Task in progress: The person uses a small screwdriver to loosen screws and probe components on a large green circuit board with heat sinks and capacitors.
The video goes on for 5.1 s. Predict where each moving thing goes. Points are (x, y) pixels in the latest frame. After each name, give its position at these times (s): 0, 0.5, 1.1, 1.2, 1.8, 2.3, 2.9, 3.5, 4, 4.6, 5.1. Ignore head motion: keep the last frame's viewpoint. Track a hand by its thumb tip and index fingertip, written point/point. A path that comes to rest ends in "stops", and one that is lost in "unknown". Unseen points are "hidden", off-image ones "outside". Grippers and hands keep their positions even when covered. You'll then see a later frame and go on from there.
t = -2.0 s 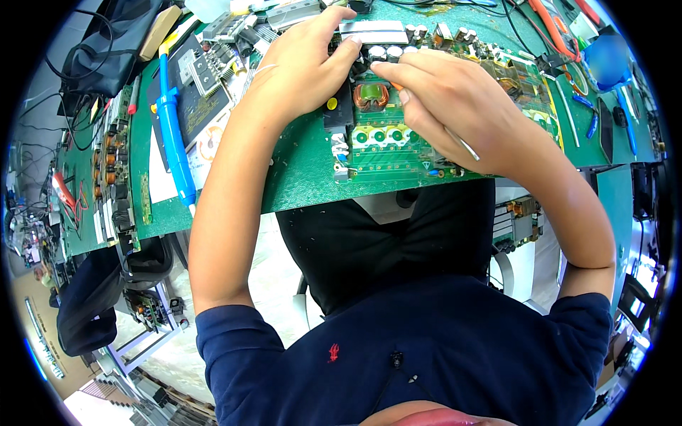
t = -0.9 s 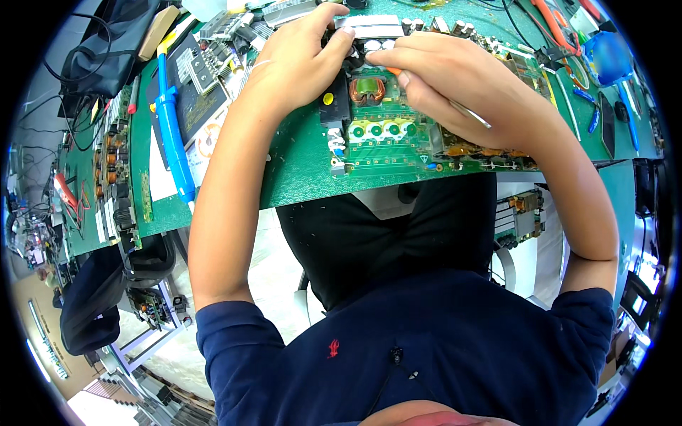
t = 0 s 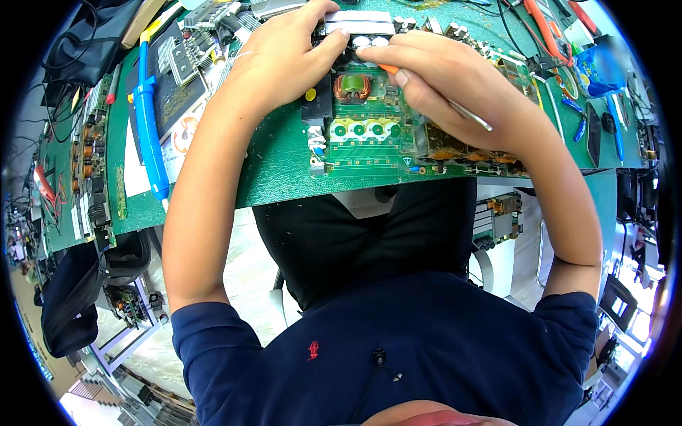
orange-handled double-ended screwdriver: (409, 80) (417, 60) (406, 98) (405, 92) (413, 56) (478, 47) (576, 140) (576, 146) (445, 110) (405, 106) (407, 113)
left hand: (343, 30)/(329, 11) (335, 34)/(329, 14) (333, 25)/(330, 4) (337, 25)/(331, 3) (334, 34)/(347, 7) (307, 29)/(317, 11) (295, 55)/(302, 39) (300, 17)/outside (328, 23)/(330, 8) (338, 26)/(339, 13) (340, 22)/outside
right hand: (410, 79)/(370, 53) (412, 54)/(369, 43) (408, 88)/(367, 58) (405, 85)/(366, 54) (407, 61)/(361, 39) (508, 53)/(453, 32) (591, 164)/(570, 108) (595, 171)/(575, 112) (456, 120)/(437, 81) (410, 106)/(388, 76) (409, 110)/(389, 80)

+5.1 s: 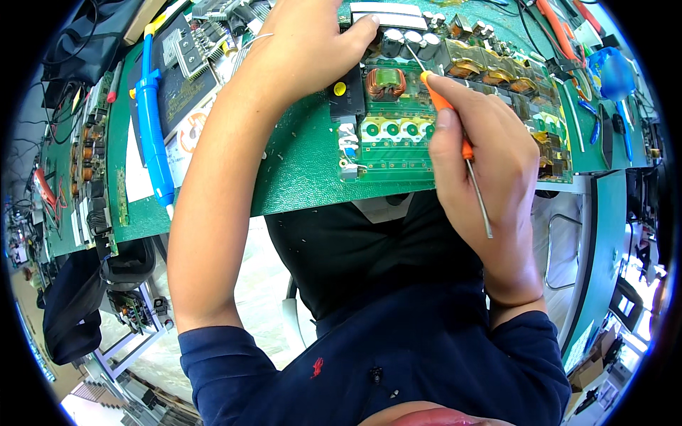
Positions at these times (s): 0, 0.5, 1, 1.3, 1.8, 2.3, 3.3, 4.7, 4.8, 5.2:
orange-handled double-ended screwdriver: (448, 113) (413, 117) (453, 118) (448, 115) (447, 119) (415, 126) (430, 119) (457, 108) (459, 107) (483, 102)
left hand: (367, 13)/outside (368, 14)/outside (370, 20)/(355, 1) (374, 37)/(377, 17) (388, 43)/(390, 22) (377, 21)/outside (389, 31)/(362, 3) (387, 45)/(376, 26) (388, 45)/(380, 23) (375, 43)/(384, 10)
right hand: (449, 109)/(430, 75) (383, 113)/(397, 90) (432, 108)/(433, 85) (430, 111)/(432, 89) (438, 115)/(424, 83) (379, 148)/(407, 78) (424, 123)/(414, 81) (473, 120)/(442, 79) (474, 122)/(443, 79) (497, 117)/(457, 67)

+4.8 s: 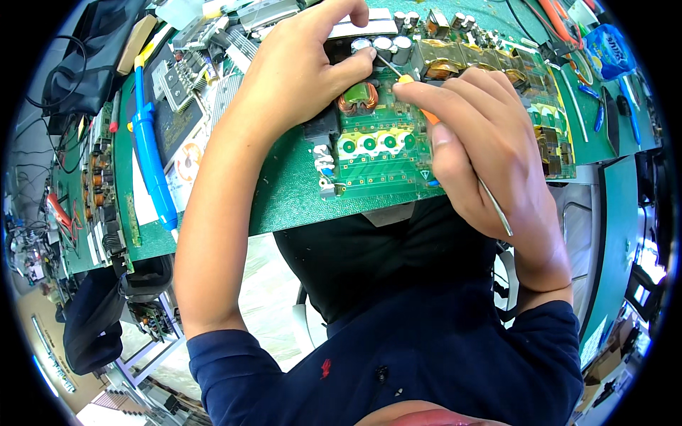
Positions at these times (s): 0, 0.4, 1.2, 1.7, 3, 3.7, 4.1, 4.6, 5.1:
orange-handled double-ended screwdriver: (432, 116) (453, 109) (424, 122) outside hidden outside (338, 0) outside (272, 10)
left hand: (361, 55)/(350, 33) (347, 55)/(351, 19) (348, 50)/(345, 11) (348, 44)/(346, 3) (348, 55)/(338, 4) (370, 52)/(355, 3) (361, 57)/(339, 22) (363, 65)/(342, 37) (357, 62)/(325, 26)
right hand: (449, 130)/(412, 88) (469, 125)/(422, 74) (439, 131)/(402, 93) outside outside outside outside (298, 12)/(345, 13) (273, 23)/(312, 23)

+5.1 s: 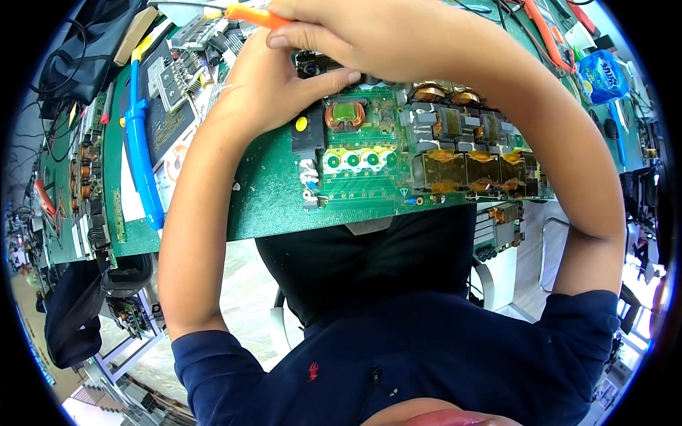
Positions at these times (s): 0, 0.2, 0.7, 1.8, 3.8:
orange-handled double-ended screwdriver: (273, 21) (305, 14) (338, 17) (263, 24) (324, 20)
left hand: (349, 78)/(322, 39) (356, 70)/(332, 20) (363, 82)/(353, 38) outside/(267, 8) outside
right hand: (272, 35)/(310, 38) (272, 14)/(302, 22) (319, 13)/(349, 20) (381, 48)/(377, 44) outside

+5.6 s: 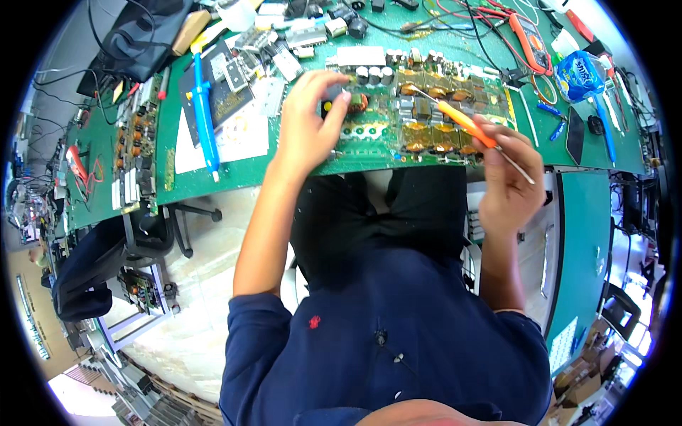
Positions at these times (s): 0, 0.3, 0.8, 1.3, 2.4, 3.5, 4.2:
orange-handled double-ended screwdriver: (467, 125) (415, 101) (404, 101) (398, 119) (380, 128) (352, 127) (370, 128)
left hand: (344, 95)/(342, 81) (349, 72)/(352, 53) (352, 63)/(361, 47) (350, 69)/(363, 50) (351, 69)/(358, 49) (357, 74)/(364, 64) (359, 79)/(362, 66)
right hand: (494, 146)/(501, 128) (429, 127)/(424, 114) (417, 133)/(412, 113) (398, 154)/(392, 133) (379, 161)/(360, 127) (346, 155)/(337, 126) (370, 157)/(355, 127)

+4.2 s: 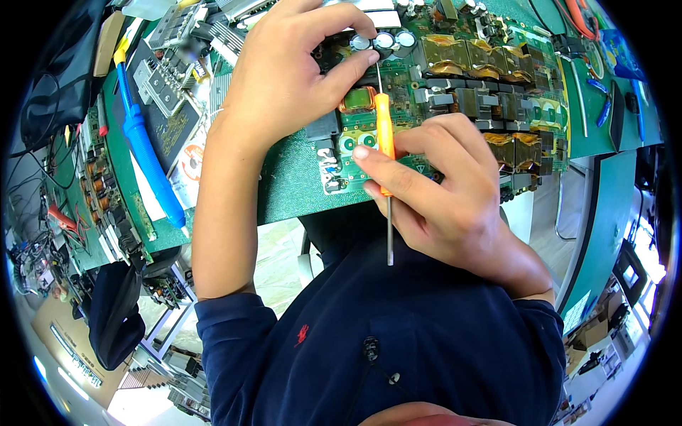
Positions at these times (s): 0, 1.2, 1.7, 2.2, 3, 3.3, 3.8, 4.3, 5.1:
orange-handled double-ended screwdriver: (386, 142) (403, 140) (407, 136) (443, 102) (452, 95) (440, 120) (443, 117) (447, 116) (448, 94)
left hand: (354, 51)/(357, 31) (337, 36)/outside (339, 29)/outside (336, 28)/outside (334, 35)/outside (334, 33)/outside (330, 34)/(335, 1) (329, 39)/(338, 1) (338, 40)/outside
right hand: (388, 180)/(364, 154) (406, 166)/(393, 110) (414, 157)/(394, 105) (466, 97)/(428, 78) (486, 105)/(433, 71) (467, 142)/(421, 89) (475, 134)/(422, 86) (470, 135)/(420, 85) (474, 113)/(413, 67)

